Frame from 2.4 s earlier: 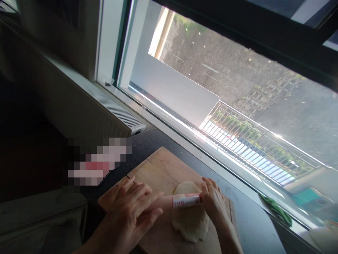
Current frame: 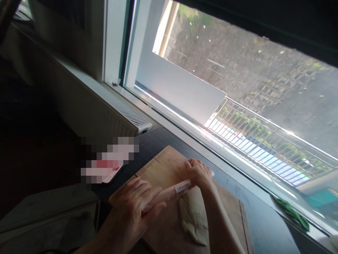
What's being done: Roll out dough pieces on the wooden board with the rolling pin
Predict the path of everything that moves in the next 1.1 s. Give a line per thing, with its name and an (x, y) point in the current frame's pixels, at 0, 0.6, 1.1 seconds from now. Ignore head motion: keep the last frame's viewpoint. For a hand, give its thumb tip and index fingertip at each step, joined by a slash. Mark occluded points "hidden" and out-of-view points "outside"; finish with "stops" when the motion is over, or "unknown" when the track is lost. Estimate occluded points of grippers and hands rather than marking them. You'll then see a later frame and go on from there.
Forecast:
right hand: (189, 161)/(190, 163) (195, 171)/(195, 168) (188, 171)/(187, 172)

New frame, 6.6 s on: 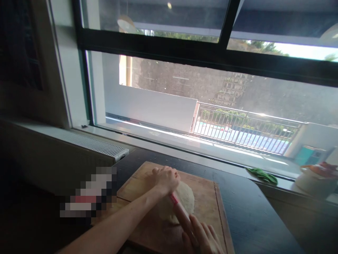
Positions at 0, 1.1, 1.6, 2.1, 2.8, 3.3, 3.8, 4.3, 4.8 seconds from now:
wooden rolling pin: (177, 207) (188, 199) (184, 199) (191, 197) (182, 199) (194, 194) (185, 198) (193, 194) (190, 195)
left hand: (177, 174)/(176, 177) (191, 179)/(190, 176) (186, 178)/(186, 182) (197, 178)/(193, 177) (185, 178)/(183, 182) (200, 174)/(195, 173) (184, 176)/(183, 182) (196, 174)/(192, 175) (191, 174)/(188, 178)
right hand: (189, 232)/(191, 217) (201, 214)/(199, 207) (194, 221)/(195, 207) (205, 215)/(203, 206) (195, 225)/(195, 211) (209, 214)/(208, 206) (197, 224)/(198, 209) (208, 213)/(208, 204) (203, 221)/(204, 205)

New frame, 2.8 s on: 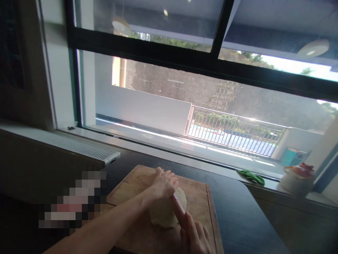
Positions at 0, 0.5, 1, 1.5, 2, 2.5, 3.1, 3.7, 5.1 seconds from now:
wooden rolling pin: (175, 203) (187, 198) (177, 202) (186, 198) (182, 199) (169, 190) (169, 187) stops
left hand: (178, 181)/(176, 186) (193, 177)/(188, 177) (177, 179)/(175, 186) (189, 177)/(185, 178) (184, 178)/(181, 181) (170, 185)/(168, 187) (172, 185)/(172, 180) (173, 177)/(170, 178) (171, 176)/(167, 180)
right hand: (186, 229)/(187, 214) (200, 217)/(199, 209) (189, 228)/(190, 213) (199, 216)/(199, 207) (194, 224)/(196, 208) (188, 187)/(188, 194) (188, 189)/(187, 185) (188, 178)/(188, 177) (188, 180)/(187, 183)

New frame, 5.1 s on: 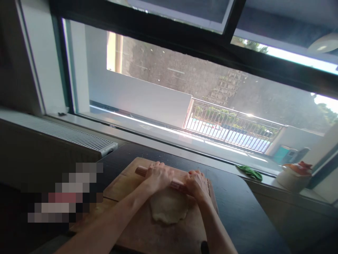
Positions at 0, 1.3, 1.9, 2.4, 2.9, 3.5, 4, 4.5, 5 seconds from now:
wooden rolling pin: (170, 181) (168, 183) (174, 176) (171, 179) (162, 195) (163, 192) (164, 189) (163, 193) (163, 193)
left hand: (172, 171)/(168, 174) (170, 175)/(166, 176) (174, 163)/(170, 162) (171, 169)/(166, 172) (162, 190)/(159, 183) (156, 183)/(158, 177) (160, 176)/(162, 172) (154, 183)/(158, 176) (157, 178)/(160, 171)
right hand: (190, 175)/(188, 177) (187, 180)/(186, 183) (190, 168)/(190, 170) (189, 174)/(188, 178) (187, 189)/(183, 195) (188, 189)/(184, 193) (188, 185)/(184, 186) (188, 197)/(183, 197) (190, 190)/(186, 193)

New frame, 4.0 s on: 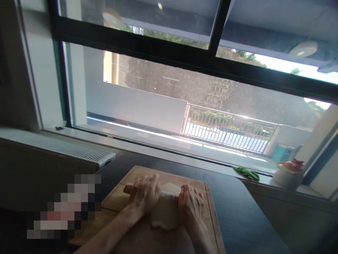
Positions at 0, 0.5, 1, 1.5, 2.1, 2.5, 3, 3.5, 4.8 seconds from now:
wooden rolling pin: (162, 195) (161, 199) (162, 200) (161, 201) (163, 196) (161, 200) (162, 201) (160, 206) (163, 204)
left hand: (158, 183)/(159, 179) (152, 189)/(156, 182) (155, 184)/(158, 178) (156, 185)/(157, 184) (157, 182)/(155, 186) (154, 187)/(152, 193) (155, 189)/(152, 195) (153, 192)/(150, 199) (158, 191)/(154, 193)
right hand: (186, 189)/(182, 191) (185, 201)/(181, 202) (187, 194)/(183, 198) (187, 197)/(184, 203) (187, 188)/(186, 195) (186, 195)/(185, 203) (189, 196)/(187, 203) (190, 202)/(187, 210) (189, 200)/(189, 206)

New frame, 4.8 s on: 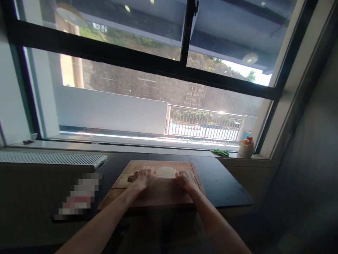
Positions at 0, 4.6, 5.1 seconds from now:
wooden rolling pin: (161, 180) (160, 177) (162, 173)
left hand: (155, 172)/(152, 175) (156, 165)/(154, 172) (157, 163)/(155, 167)
right hand: (179, 172)/(180, 177) (180, 169)/(179, 174) (178, 163)/(179, 166)

